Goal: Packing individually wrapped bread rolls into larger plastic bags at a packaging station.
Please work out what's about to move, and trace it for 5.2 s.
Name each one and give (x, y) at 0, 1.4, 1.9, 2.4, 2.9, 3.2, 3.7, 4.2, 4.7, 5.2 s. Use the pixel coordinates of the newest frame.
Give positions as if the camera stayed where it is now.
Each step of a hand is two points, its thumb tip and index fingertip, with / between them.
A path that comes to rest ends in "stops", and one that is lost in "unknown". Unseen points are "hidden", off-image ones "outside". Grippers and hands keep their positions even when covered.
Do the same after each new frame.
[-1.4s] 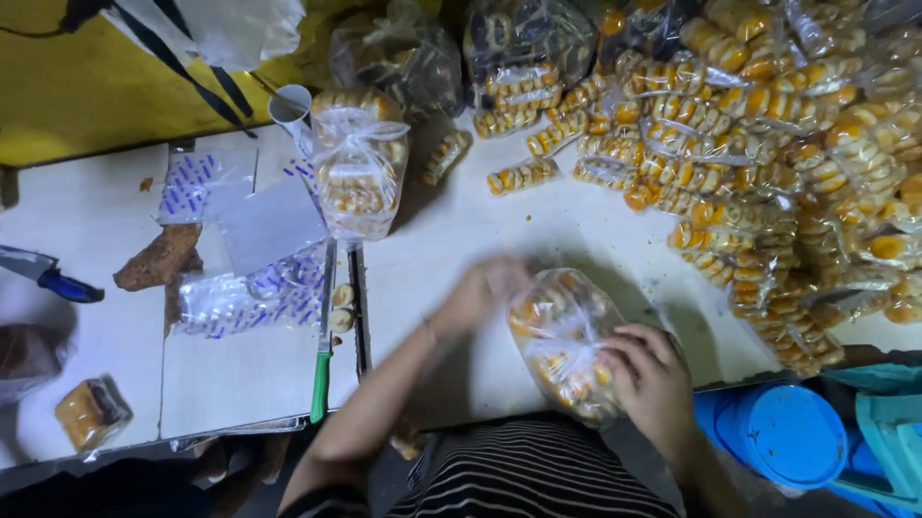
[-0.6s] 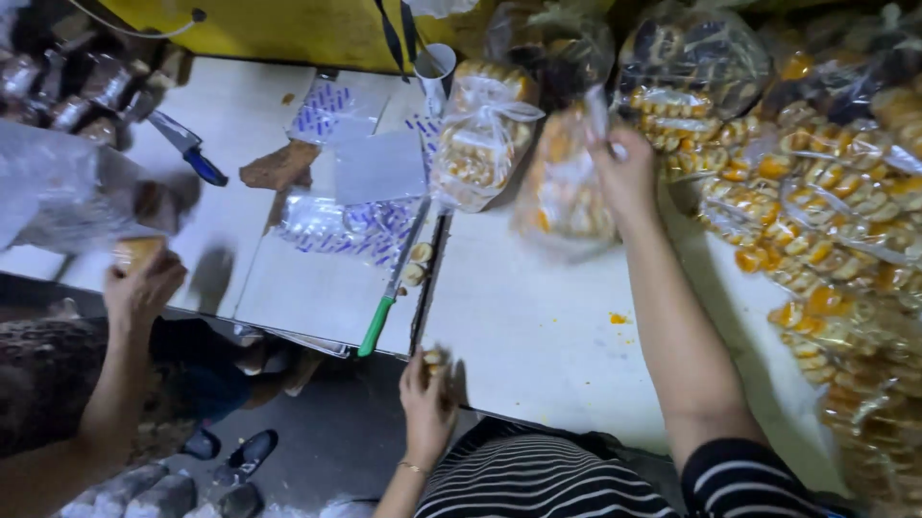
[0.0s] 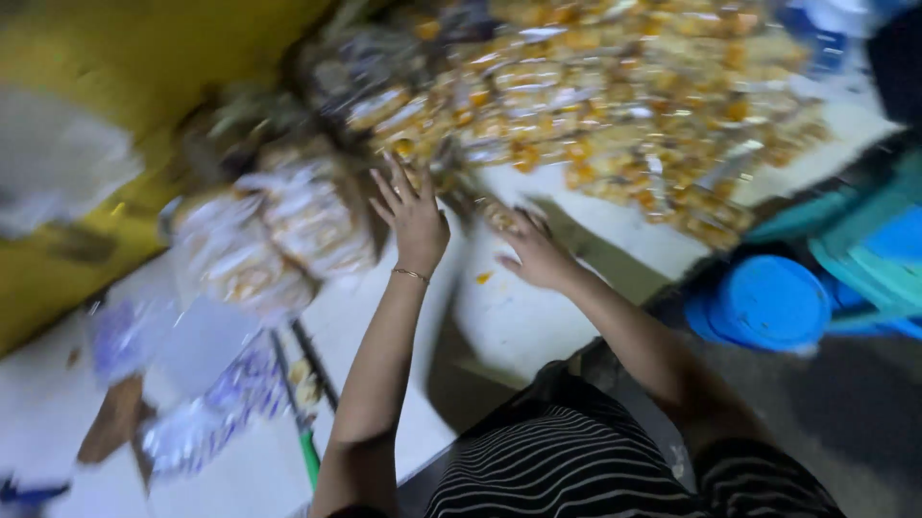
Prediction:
open translucent plastic bag: hidden outside (570, 152) (618, 216) (570, 237) (542, 208) (505, 289) (560, 310) (600, 285) (590, 282)
wrapped pack of bread rolls: (498, 216) (475, 221) stops
wrapped pack of bread rolls: hidden hidden hidden hidden hidden hidden hidden (689, 234) (692, 210) (625, 275)
left hand: (453, 207)/(443, 169) outside (460, 158)/(455, 154) (584, 182)/(579, 173) (498, 252)/(497, 257) (536, 257)/(499, 242) (493, 362)/(473, 338) (500, 303)/(500, 298) (534, 287)/(535, 281) (515, 291)/(519, 280)
right hand: (500, 259)/(491, 231) (741, 8)/outside (636, 60)/(631, 87) (598, 163)/(590, 150) (616, 189)/(630, 191) (583, 204)/(609, 207) (530, 218)/(512, 202) (623, 327)/(603, 306) (671, 228)/(673, 209) (631, 236)/(629, 216)

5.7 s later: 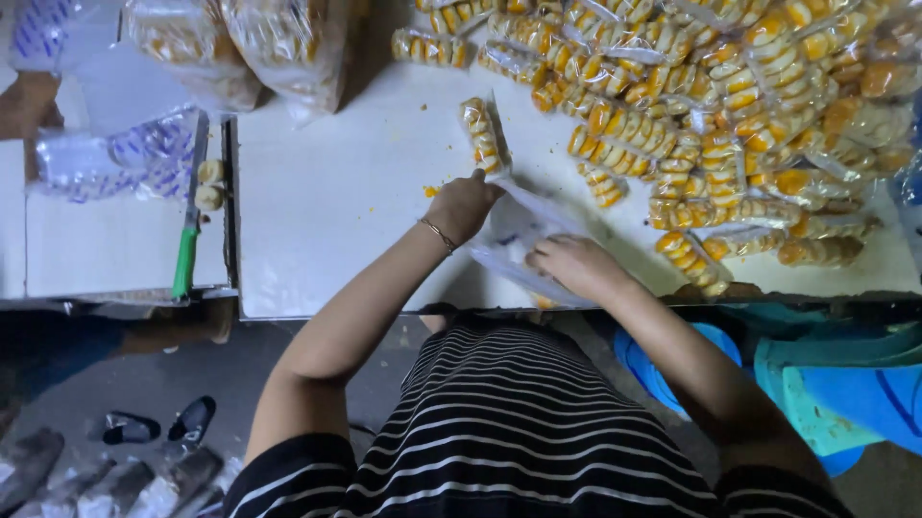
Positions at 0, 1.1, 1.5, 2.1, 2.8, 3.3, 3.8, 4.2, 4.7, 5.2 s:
open translucent plastic bag: (526, 245) (546, 247) (533, 247) (514, 242) (520, 251) (546, 252) (525, 242) (534, 238) (544, 253) (548, 266)
wrapped pack of bread rolls: (481, 135) (481, 135) (481, 135) (481, 135) (499, 225) hidden hidden hidden hidden hidden
wrapped pack of bread rolls: (601, 183) (547, 202) (513, 230) hidden hidden hidden hidden hidden hidden hidden
wrapped pack of bread rolls: hidden hidden hidden hidden hidden (652, 167) (513, 226) hidden hidden hidden
wrapped pack of bread rolls: hidden hidden hidden hidden hidden (563, 102) (535, 92) (504, 225) (516, 233) hidden
wrapped pack of bread rolls: hidden hidden hidden hidden hidden hidden hidden hidden (610, 153) (531, 251)
left hand: (473, 209)/(497, 199) (481, 195)/(502, 186) (482, 199)/(506, 192) (486, 202)/(521, 191) (488, 179)/(515, 175) (503, 181)/(529, 174) (491, 174)/(517, 171) (502, 170)/(529, 148) (498, 184)/(525, 168) (486, 194)/(509, 182)
right hand: (552, 274)/(537, 261) (544, 203)/(544, 195) (572, 205)/(568, 173) (486, 231)/(477, 216) (537, 238)/(533, 229) (661, 188)/(654, 165) (532, 119)/(558, 73) (533, 245)/(512, 231) (600, 134)/(594, 125) (520, 222)/(498, 206)

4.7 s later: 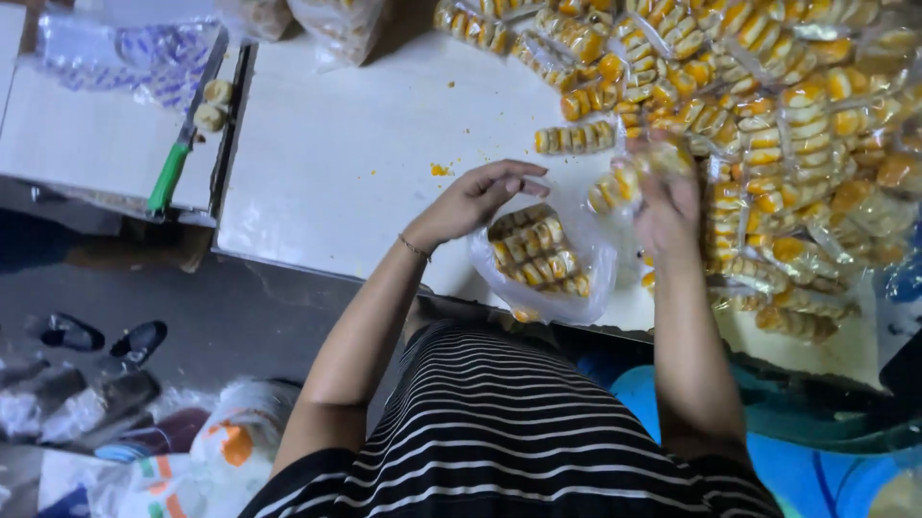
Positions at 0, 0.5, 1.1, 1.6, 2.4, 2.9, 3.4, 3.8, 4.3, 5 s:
open translucent plastic bag: (543, 259) (543, 274) (517, 253) (553, 251) (588, 275) (569, 265) (572, 267) (607, 276) (592, 273) (563, 258)
wrapped pack of bread rolls: (631, 178) (531, 255) hidden hidden hidden hidden hidden hidden hidden hidden
wrapped pack of bread rolls: (573, 138) (573, 138) (504, 227) hidden hidden hidden hidden hidden hidden hidden
wrapped pack of bread rolls: hidden hidden (676, 257) (676, 257) (676, 257) (538, 241) (535, 252) hidden hidden hidden
wrapped pack of bread rolls: hidden hidden (669, 278) (669, 278) (669, 278) (669, 278) (669, 278) (669, 278) (669, 278) (556, 246)
wrapped pack of bread rolls: hidden hidden hidden hidden hidden hidden (697, 304) (697, 304) (727, 291) hidden
left hand: (515, 179)/(547, 170) (500, 187)/(527, 180) (511, 161)/(540, 135) (511, 192)/(548, 207) (507, 207)/(553, 199) (513, 239)/(568, 190) (505, 241)/(556, 201) (548, 257)/(610, 209) (542, 240)/(595, 200) (506, 226)/(575, 198)
right hand: (627, 156)/(623, 147) (526, 224)/(508, 203) (505, 222)/(494, 208) (574, 245)/(585, 239) (623, 303)/(606, 277) (572, 288)/(564, 256) (601, 298)/(628, 269) (682, 268)/(670, 242) (714, 295)/(741, 276) (699, 281)/(742, 275)

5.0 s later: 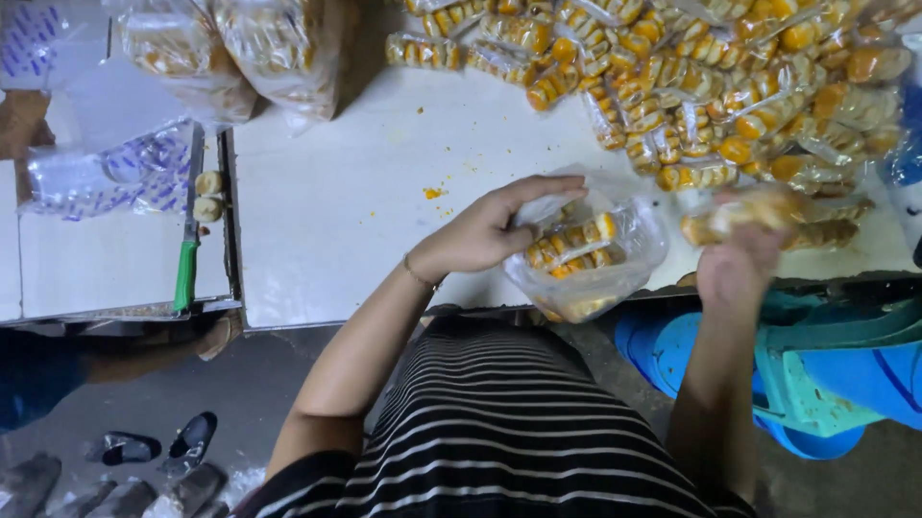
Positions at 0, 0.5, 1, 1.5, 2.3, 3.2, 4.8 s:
open translucent plastic bag: (588, 248) (573, 240) (581, 266) (546, 271) (572, 258) (583, 271) (587, 265)
wrapped pack of bread rolls: (738, 219) (552, 225) hidden hidden hidden hidden hidden
wrapped pack of bread rolls: (754, 252) (754, 252) (754, 252) (754, 252) (754, 252) (754, 252) (542, 273)
left hand: (525, 234)/(582, 190) (525, 211)/(574, 154) (495, 260)/(512, 206) (494, 316)/(461, 292) (560, 197)/(562, 197) (490, 253)/(526, 261) (519, 280)/(557, 225)
right hand: (715, 225)/(755, 206) (556, 244)/(552, 243) (681, 213)/(651, 186) (583, 175)/(515, 185) (502, 295)/(521, 232) (681, 341)/(664, 331) (583, 287)/(563, 286)

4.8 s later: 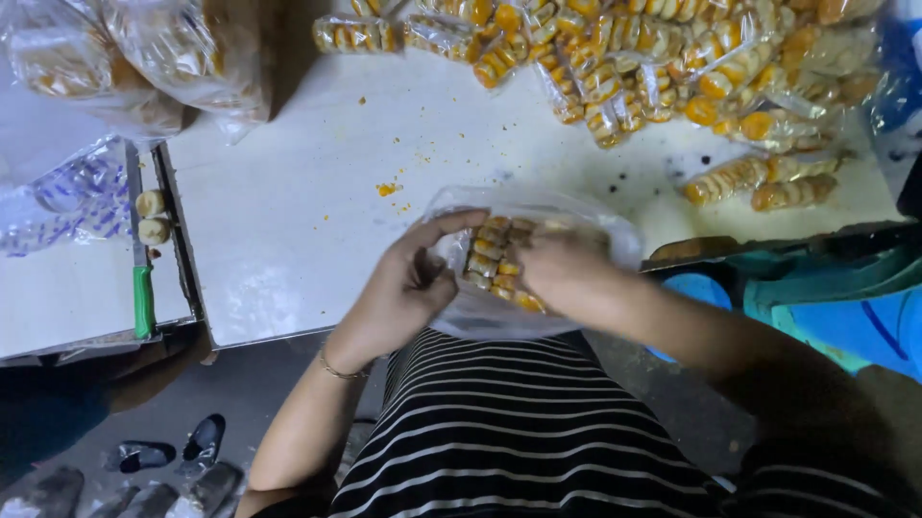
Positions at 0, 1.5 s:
right hand: (540, 274)/(521, 273) (581, 165)/(607, 137)

